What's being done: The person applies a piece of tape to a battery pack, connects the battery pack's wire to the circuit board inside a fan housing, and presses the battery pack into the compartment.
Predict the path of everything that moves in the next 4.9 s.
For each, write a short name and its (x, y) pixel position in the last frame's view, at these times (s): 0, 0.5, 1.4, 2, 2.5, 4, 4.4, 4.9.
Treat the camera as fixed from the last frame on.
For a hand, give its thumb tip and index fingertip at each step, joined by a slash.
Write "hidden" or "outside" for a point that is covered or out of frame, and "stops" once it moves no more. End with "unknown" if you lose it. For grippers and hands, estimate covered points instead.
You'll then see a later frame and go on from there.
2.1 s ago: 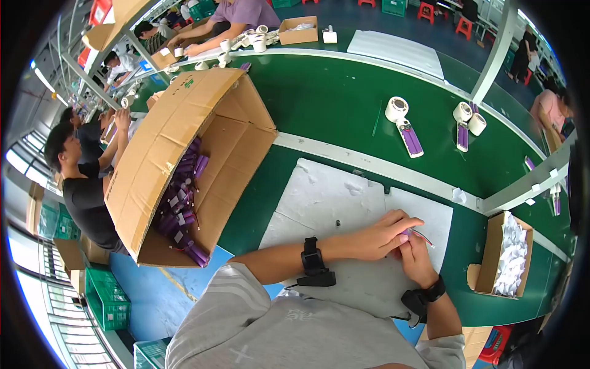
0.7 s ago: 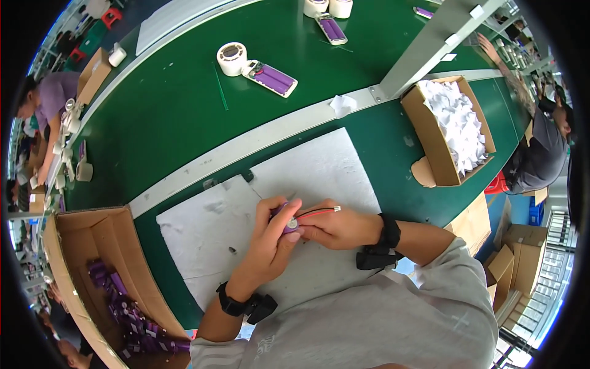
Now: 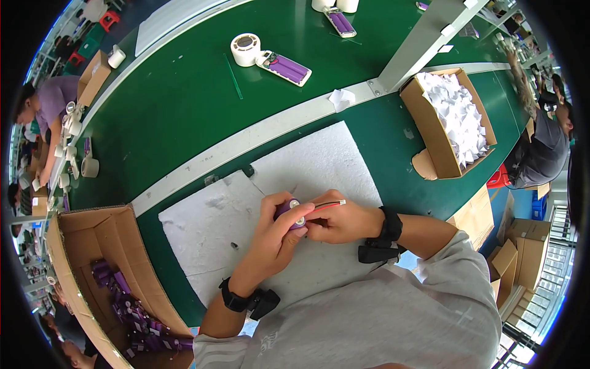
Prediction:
purple battery pack with wire: (291, 215) (234, 199) (240, 198) (243, 197) (241, 197) hidden (244, 197) (244, 197)
white backing paper scrap: (342, 99) (279, 95) (312, 91) (332, 86) (376, 80) hidden hidden hidden
left hand: (304, 228)/(307, 204) (226, 196)/(225, 174) (233, 191)/(236, 171) stops
right hand: (308, 226)/(304, 227) (301, 117)/(307, 108) (391, 87)/(391, 76) (341, 83)/(340, 73) (386, 70)/(386, 61) (490, 109)/(490, 98) (487, 119)/(485, 109) (489, 120)/(488, 109)

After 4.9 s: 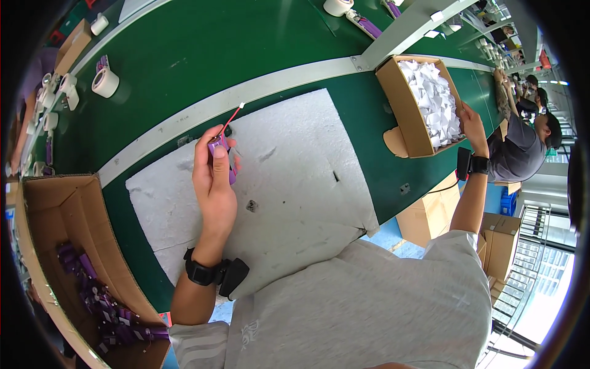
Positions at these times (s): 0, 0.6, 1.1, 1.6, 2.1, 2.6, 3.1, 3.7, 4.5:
purple battery pack with wire: (222, 156) (220, 157) (224, 154) (229, 148) (287, 152) (284, 146) (288, 139) (301, 146) (297, 173)
white handheld fan housing: (70, 90) (70, 90) (70, 90) (70, 90) (70, 90) (70, 90) (117, 56) (272, 146) (278, 152)
left hand: (218, 145)/(221, 127) (212, 145)/(215, 127) (220, 145)/(221, 127) (234, 144)/(234, 127) (285, 157)/(274, 127) (117, 73)/(103, 75) (120, 82)/(120, 84) (267, 181)/(258, 164) (266, 194)/(263, 173)
right hand: (461, 110)/(459, 101) (467, 114)/(463, 110) (462, 115)/(458, 112) (465, 115)/(460, 111) (298, 174)/(288, 123) (283, 170)/(278, 137) (281, 164)/(282, 130) (285, 159)/(289, 142) (282, 179)/(281, 167)

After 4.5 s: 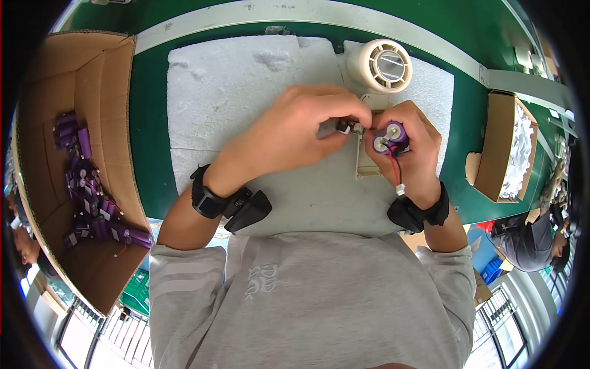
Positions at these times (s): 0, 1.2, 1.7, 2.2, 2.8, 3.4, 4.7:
purple battery pack with wire: (392, 139) (406, 150) (407, 149) (408, 147) (406, 148) (406, 141) (410, 147)
white handheld fan housing: (375, 101) (368, 114) (366, 113) (362, 114) (362, 118) (364, 113) (363, 111)
left hand: (346, 140)/(360, 118) (346, 129)/(356, 123) (353, 137)/(368, 121) (354, 133)/(369, 104) (355, 130)/(373, 106) (350, 125)/(373, 99) (350, 129)/(369, 111)
right hand: (369, 133)/(382, 123) (398, 128)/(389, 132) (374, 138)/(376, 132) (375, 136)/(374, 130) (374, 136)/(373, 132) (376, 126)/(386, 103) (380, 132)/(386, 117)

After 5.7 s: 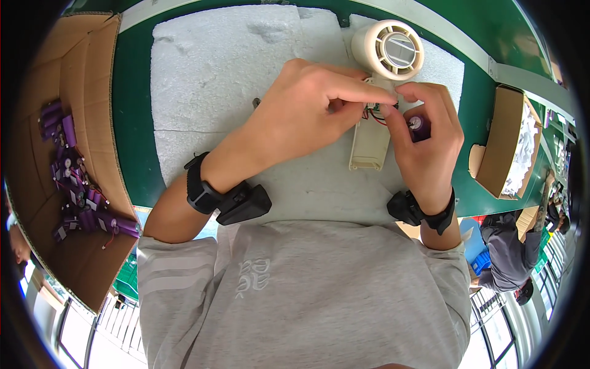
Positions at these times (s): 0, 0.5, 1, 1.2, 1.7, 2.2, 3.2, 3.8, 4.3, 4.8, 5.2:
purple battery pack with wire: (419, 127) (402, 158) (397, 166) (413, 155) (429, 141) (365, 140) (360, 128) (346, 119) (361, 103) (517, 30) (517, 30)
white handheld fan housing: (380, 90) (374, 89) (368, 77) (368, 77) (366, 76) (371, 76) (370, 76) (352, 78) (374, 65) (514, 21) (514, 21)
left hand: (353, 101)/(383, 95) (352, 106)/(384, 94) (353, 95)/(377, 79) (343, 96)/(372, 79) (354, 102)/(374, 81) (350, 96)/(374, 82) (350, 111)/(374, 82) (349, 125)/(374, 87) (356, 106)/(385, 68) (79, 79)/(70, 72) (80, 115)/(74, 101)
right hand: (386, 107)/(396, 94) (392, 183)/(392, 116) (407, 215)/(373, 119) (421, 201)/(382, 104) (442, 191)/(405, 95) (364, 169)/(367, 115) (355, 151)/(371, 103) (351, 155)/(361, 104) (359, 137)/(376, 87) (401, 81)/(403, 58) (390, 83)/(392, 72)

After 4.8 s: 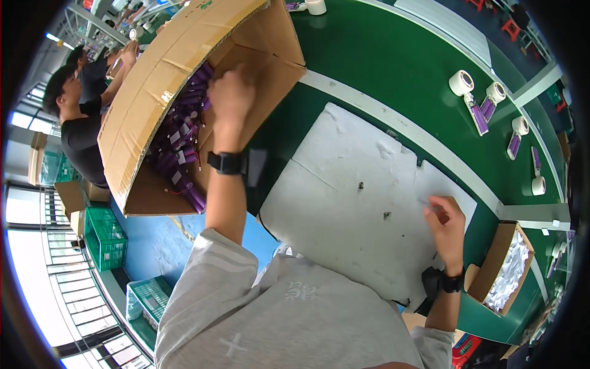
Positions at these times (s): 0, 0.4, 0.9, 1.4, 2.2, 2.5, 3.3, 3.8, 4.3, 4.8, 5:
purple battery pack with wire: hidden hidden (418, 187) (417, 207) (415, 198) (421, 203) (422, 210) (417, 201) (415, 201) (407, 177) (418, 184)
white tape backing piece: hidden hidden (428, 186) (423, 207) (419, 208) hidden hidden hidden hidden (491, 211) hidden
left hand: (251, 80)/(246, 67) (213, 98)/(215, 84) (424, 166)/(435, 157) (428, 189)/(435, 185) (429, 193)/(425, 194) (429, 213)/(429, 198) (431, 221)/(435, 200) (421, 211)/(430, 192) (419, 215)/(431, 190) (416, 178)/(420, 166) (422, 189)/(426, 170)
right hand: (434, 208)/(440, 193) (427, 207)/(430, 201) (420, 216)/(422, 229) (412, 216)/(433, 197) (420, 219)/(427, 216) (416, 219)/(413, 223) (417, 224)/(411, 230) (415, 217)/(409, 216) (411, 219)/(407, 216) (482, 219)/(480, 215) (444, 208)/(454, 192)

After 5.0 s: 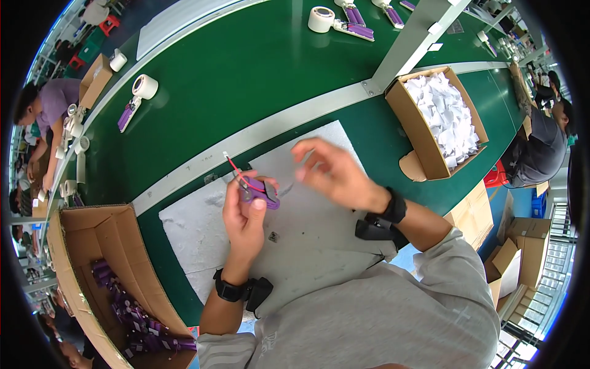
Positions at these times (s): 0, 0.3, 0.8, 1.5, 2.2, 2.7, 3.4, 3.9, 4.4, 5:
purple battery pack with wire: (259, 193) (301, 194) (292, 183) (294, 185) (293, 187) (297, 185) (293, 188) (294, 183) (287, 181) (307, 174)
left hand: (263, 196)/(256, 169) (308, 212)/(300, 174) (295, 195)/(284, 172) (295, 194)/(283, 178) (296, 195)/(280, 172) (298, 199)/(284, 174) (297, 197)/(282, 178) (295, 194)/(280, 174) (291, 193)/(277, 172) (149, 119)/(123, 122)
right hand: (308, 173)/(301, 148) (305, 217)/(290, 188) (302, 204)/(293, 172) (307, 195)/(303, 175) (303, 205)/(294, 168) (309, 199)/(300, 172) (307, 192)/(293, 173) (309, 188)/(298, 169) (305, 194)/(291, 170) (311, 181)/(292, 156)

